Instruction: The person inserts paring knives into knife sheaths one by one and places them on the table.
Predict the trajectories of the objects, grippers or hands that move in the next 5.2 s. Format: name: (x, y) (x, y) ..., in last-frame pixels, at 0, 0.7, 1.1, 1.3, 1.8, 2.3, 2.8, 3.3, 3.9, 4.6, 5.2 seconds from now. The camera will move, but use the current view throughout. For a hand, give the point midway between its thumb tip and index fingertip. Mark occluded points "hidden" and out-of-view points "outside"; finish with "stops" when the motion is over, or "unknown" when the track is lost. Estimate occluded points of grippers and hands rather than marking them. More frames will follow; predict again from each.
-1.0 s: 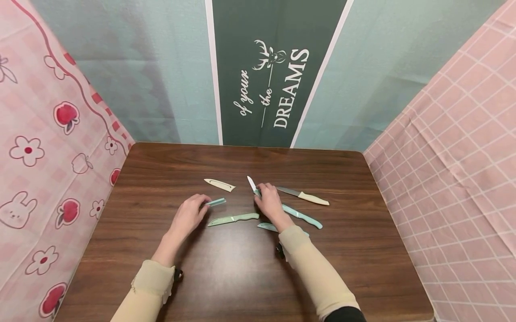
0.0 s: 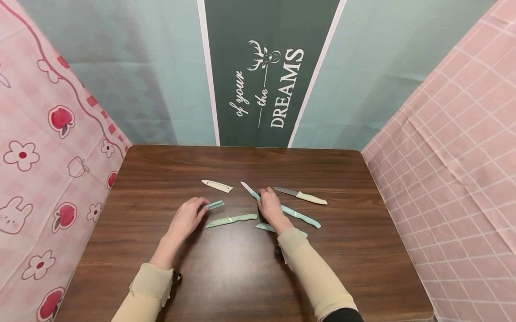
light blue paring knife: (254, 194) (259, 193) (265, 196) (266, 195) (264, 193) (262, 194) (261, 194) (259, 195) (257, 196) stops
light blue knife sheath: (213, 206) (213, 206) (211, 203) (212, 202) (215, 193) (220, 191) (223, 190) (223, 192) (226, 193) (231, 195) (233, 195)
left hand: (211, 209) (211, 208) (211, 205) (213, 203) (216, 192) (220, 189) (225, 189) (226, 191) (228, 192) (234, 194) (236, 194)
right hand: (263, 199) (268, 197) (272, 200) (273, 199) (272, 195) (269, 196) (267, 196) (264, 197) (263, 198) stops

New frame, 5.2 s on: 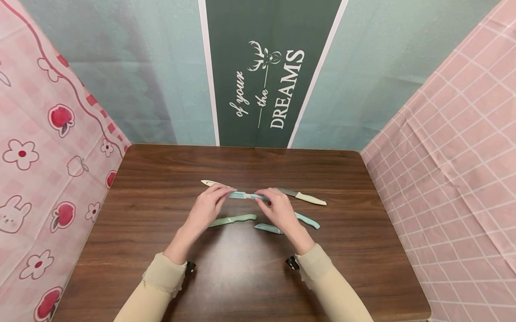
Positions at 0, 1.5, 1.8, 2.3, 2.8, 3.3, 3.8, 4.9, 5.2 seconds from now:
light blue paring knife: (254, 197) (252, 197) (252, 198) (250, 198) (244, 198) (240, 202) (239, 204) stops
light blue knife sheath: (233, 195) (236, 196) (236, 197) (232, 197) (227, 198) (225, 203) (224, 206) stops
left hand: (236, 194) (240, 195) (240, 196) (234, 198) (228, 199) (224, 205) stops

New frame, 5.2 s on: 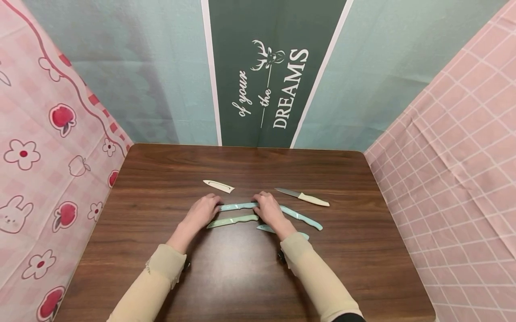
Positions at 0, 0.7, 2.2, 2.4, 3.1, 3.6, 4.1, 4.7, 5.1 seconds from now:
cream knife sheath: (219, 186) (222, 186) (224, 193) (226, 191) (230, 194) (233, 196) (238, 192) (237, 199) (240, 194)
left hand: (224, 207) (221, 191) (223, 194) (223, 193) (230, 194) (234, 194) (238, 193) (239, 202) (242, 196)
right hand: (257, 206) (244, 196) (236, 194) (237, 194) (240, 193) (242, 197) (245, 192) (247, 194) (251, 191)

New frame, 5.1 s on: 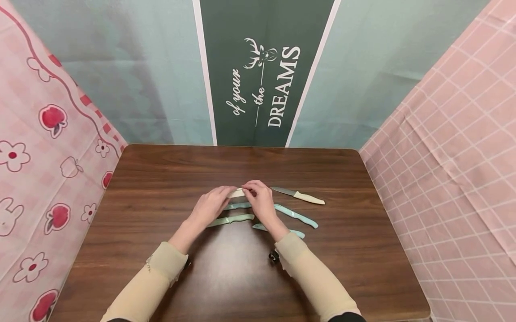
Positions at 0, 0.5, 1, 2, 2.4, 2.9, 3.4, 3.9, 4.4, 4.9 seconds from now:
cream paring knife: (298, 195) (298, 195) (298, 195) (298, 194) (299, 194) (298, 194) (297, 193) (294, 192) (293, 188) (282, 189)
right hand: (245, 190) (244, 193) (252, 191) (305, 191) (310, 196) (309, 196) (306, 197) (301, 195) (298, 191) (288, 192)

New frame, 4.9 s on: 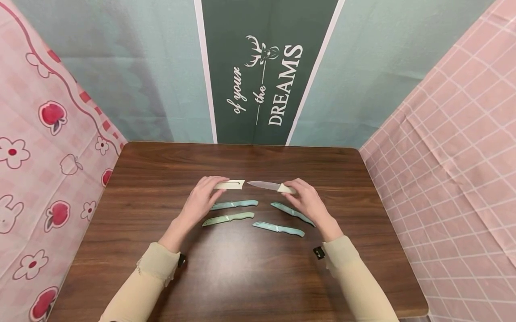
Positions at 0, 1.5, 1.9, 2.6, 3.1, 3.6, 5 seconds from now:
cream paring knife: (283, 188) (278, 188) (278, 188) (278, 188) (278, 188) (275, 187) (270, 190)
right hand: (289, 192) (284, 192) (284, 191) (285, 191) (283, 191) (282, 191) (275, 194)

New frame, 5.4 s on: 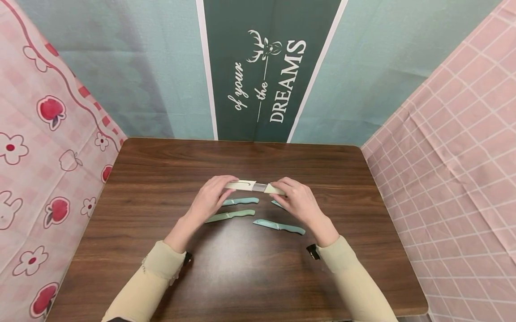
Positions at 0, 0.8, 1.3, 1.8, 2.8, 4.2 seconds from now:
cream knife sheath: (240, 185) (245, 186) (247, 186) (249, 188) (252, 180) (251, 185)
right hand: (275, 192) (273, 192) (271, 192) (271, 193) (284, 185) (283, 189)

